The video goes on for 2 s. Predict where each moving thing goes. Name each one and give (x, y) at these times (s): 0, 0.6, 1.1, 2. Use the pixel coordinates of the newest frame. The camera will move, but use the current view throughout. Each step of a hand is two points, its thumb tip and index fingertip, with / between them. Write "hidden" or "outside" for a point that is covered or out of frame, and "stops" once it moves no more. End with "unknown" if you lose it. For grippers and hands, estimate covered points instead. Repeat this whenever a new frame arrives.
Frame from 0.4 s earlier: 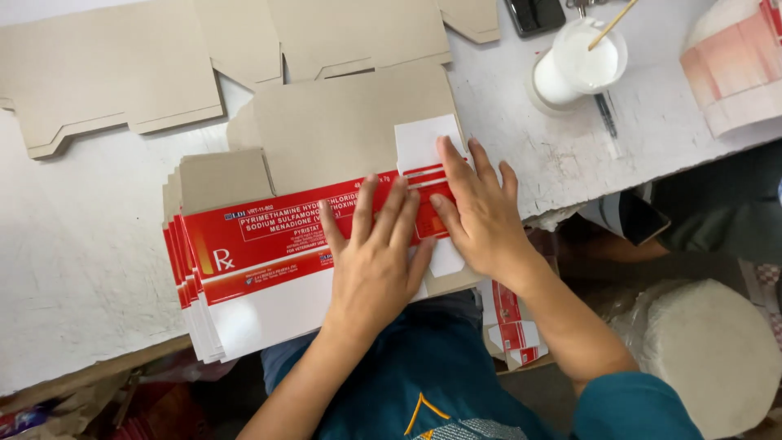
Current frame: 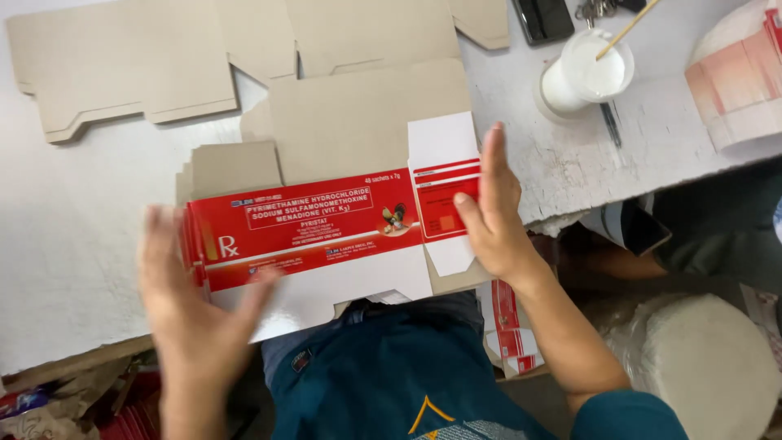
stack of folded red and white cartons: (336, 208) (368, 235) (314, 251) (353, 108)
left hand: (289, 278)/(209, 227) (285, 336)/(221, 310) (258, 404)/(220, 365) (184, 204)/(188, 161)
right hand: (457, 195)/(494, 132) (461, 180)/(457, 122) (424, 199)/(404, 140) (509, 131)/(492, 95)

